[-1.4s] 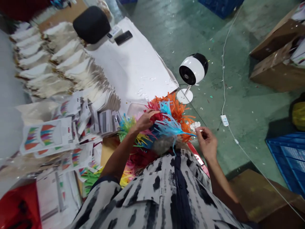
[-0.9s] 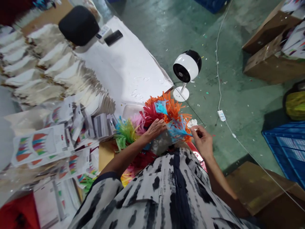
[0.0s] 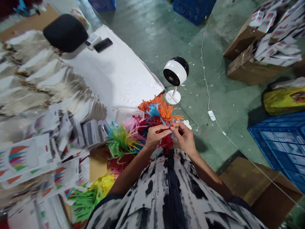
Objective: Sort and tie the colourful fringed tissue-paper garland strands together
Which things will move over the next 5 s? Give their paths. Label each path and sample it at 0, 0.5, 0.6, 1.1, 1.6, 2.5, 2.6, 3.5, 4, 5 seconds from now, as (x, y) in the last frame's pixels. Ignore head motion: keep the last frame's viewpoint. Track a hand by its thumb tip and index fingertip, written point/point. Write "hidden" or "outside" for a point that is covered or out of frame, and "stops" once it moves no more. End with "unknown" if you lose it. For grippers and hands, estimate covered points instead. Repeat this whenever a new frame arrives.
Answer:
blue tassel garland bunch: (173, 135) (174, 135) (174, 135) (173, 136) (174, 137) (176, 139) (175, 139) (175, 136) (165, 135) (164, 139)
red paper tassel: (167, 141) (168, 143) (168, 143) (168, 140) (170, 136) (170, 137) (169, 136) (172, 134) (160, 136) (159, 140)
left hand: (171, 131)/(170, 128) (171, 132)/(170, 130) (171, 132)/(170, 130) (169, 130)/(170, 128) (171, 130)/(169, 130) (174, 132)/(171, 130) (175, 134)/(172, 129) (172, 134)/(176, 131) (150, 140)/(153, 136) (138, 138)/(139, 132)
right hand: (172, 128)/(171, 129) (172, 129)/(171, 130) (172, 129)/(171, 131) (173, 129)/(172, 132) (173, 127)/(173, 130) (177, 130)/(176, 121) (177, 130)/(176, 122) (180, 131)/(179, 131) (179, 130)/(180, 131) (176, 135)/(176, 137)

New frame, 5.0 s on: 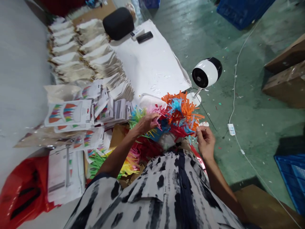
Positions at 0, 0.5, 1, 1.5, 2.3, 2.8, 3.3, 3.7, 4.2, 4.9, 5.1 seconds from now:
pink paper tassel: (155, 116) (152, 113) (178, 127) (182, 130) (183, 128) (180, 130) (180, 131) (181, 130) (184, 130) (180, 134) (179, 135)
left hand: (158, 124)/(160, 118) (147, 106)/(148, 105) (183, 121)/(183, 120) (187, 126)/(185, 125) (186, 124)/(184, 126) (184, 119)/(182, 124) (187, 124)/(183, 121) (186, 127)/(184, 125) (183, 128)/(186, 126) (187, 125)/(192, 125) (185, 122)/(190, 119)
right hand: (198, 129)/(197, 132) (198, 127)/(196, 130) (192, 123)/(191, 126) (189, 123)/(188, 123) (188, 123)/(187, 126) (187, 123)/(190, 116) (188, 124)/(189, 118) (188, 125)/(187, 127) (198, 123)/(194, 124) (194, 125)/(195, 121) (185, 126)/(186, 124)

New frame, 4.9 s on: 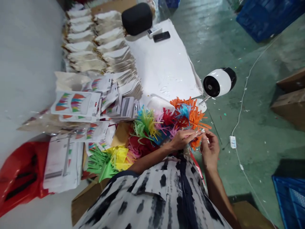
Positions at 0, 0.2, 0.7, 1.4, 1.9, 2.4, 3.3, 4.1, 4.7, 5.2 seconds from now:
blue tassel garland bunch: (194, 141) (192, 139) (187, 145) (190, 148) (182, 156) (176, 147) (180, 146) (184, 143) stops
pink paper tassel: (188, 143) (186, 144) (183, 147) (184, 143) (179, 149) (168, 142) (175, 141) hidden hidden hidden
yellow paper tassel: hidden hidden (150, 123) (150, 123) (150, 123) (150, 123) (163, 134) (176, 142) (177, 141) (175, 142)
left hand: (197, 135)/(202, 137) (195, 132)/(201, 130) (193, 131)/(197, 130) (190, 146)/(191, 146) (188, 158)/(184, 155) (153, 139)/(156, 140) (170, 125)/(169, 123) (187, 136)/(184, 134) (186, 137)/(183, 133) (185, 134)/(181, 134)
right hand: (204, 137)/(205, 133) (195, 136)/(195, 134) (189, 136)/(189, 139) (195, 136)/(198, 136) (192, 143)/(195, 146) (185, 136)/(188, 138) (189, 137)/(190, 141) (187, 132)/(187, 134) (187, 132)/(187, 134) (185, 133)/(185, 136)

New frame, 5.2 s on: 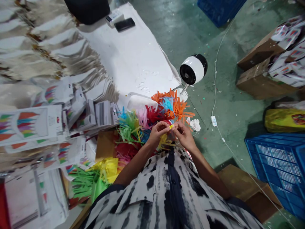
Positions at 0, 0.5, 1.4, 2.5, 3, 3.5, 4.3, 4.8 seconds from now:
blue tassel garland bunch: (173, 137) (172, 137) (169, 137) (173, 132) (164, 134) (166, 134) (174, 137) (173, 136)
yellow paper tassel: (164, 139) (165, 136) (166, 131) (170, 134) (159, 138) (160, 138) (167, 138) (169, 138)
green paper tassel: hidden hidden hidden (125, 130) (125, 130) (126, 130) (163, 141) (167, 141)
left hand: (171, 129)/(168, 129) (170, 126)/(166, 124) (169, 127)/(166, 125) (172, 135)/(173, 126) (142, 142)/(145, 144) (137, 142)/(140, 142) (171, 128)/(170, 126) (174, 130)/(171, 128)

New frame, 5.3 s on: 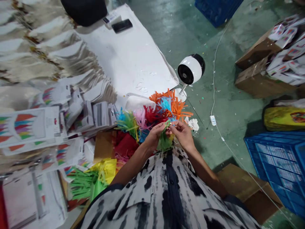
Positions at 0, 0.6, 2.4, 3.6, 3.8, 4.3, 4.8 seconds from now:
green paper tassel: (165, 140) (166, 139) (163, 146) (180, 134) (180, 134) (175, 137) (171, 137)
orange paper tassel: hidden (178, 110) (178, 110) (192, 102) (193, 104) (185, 118) (181, 119)
left hand: (167, 126)/(169, 127) (170, 127)/(169, 131) (178, 140)/(178, 138) (183, 113)/(183, 115) (181, 108)/(179, 109) (179, 125)/(177, 128) (178, 126)/(173, 128)
right hand: (169, 126)/(170, 126) (171, 129)/(173, 119) (189, 126)/(189, 128) (187, 126)/(184, 129) (186, 125)/(183, 128) (182, 123)/(180, 126) (178, 123)/(177, 125)

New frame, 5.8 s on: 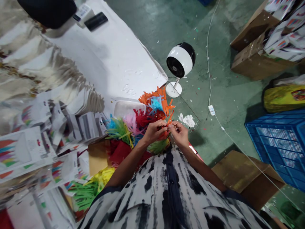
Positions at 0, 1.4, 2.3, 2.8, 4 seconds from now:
left hand: (169, 128)/(166, 130) (170, 129)/(166, 130) (166, 122)/(166, 124) (169, 129)/(168, 129) (166, 116)/(169, 115)
right hand: (169, 125)/(169, 126) (169, 126)/(169, 127) (171, 126)/(171, 116) (171, 128)/(172, 116) (177, 125)/(175, 127)

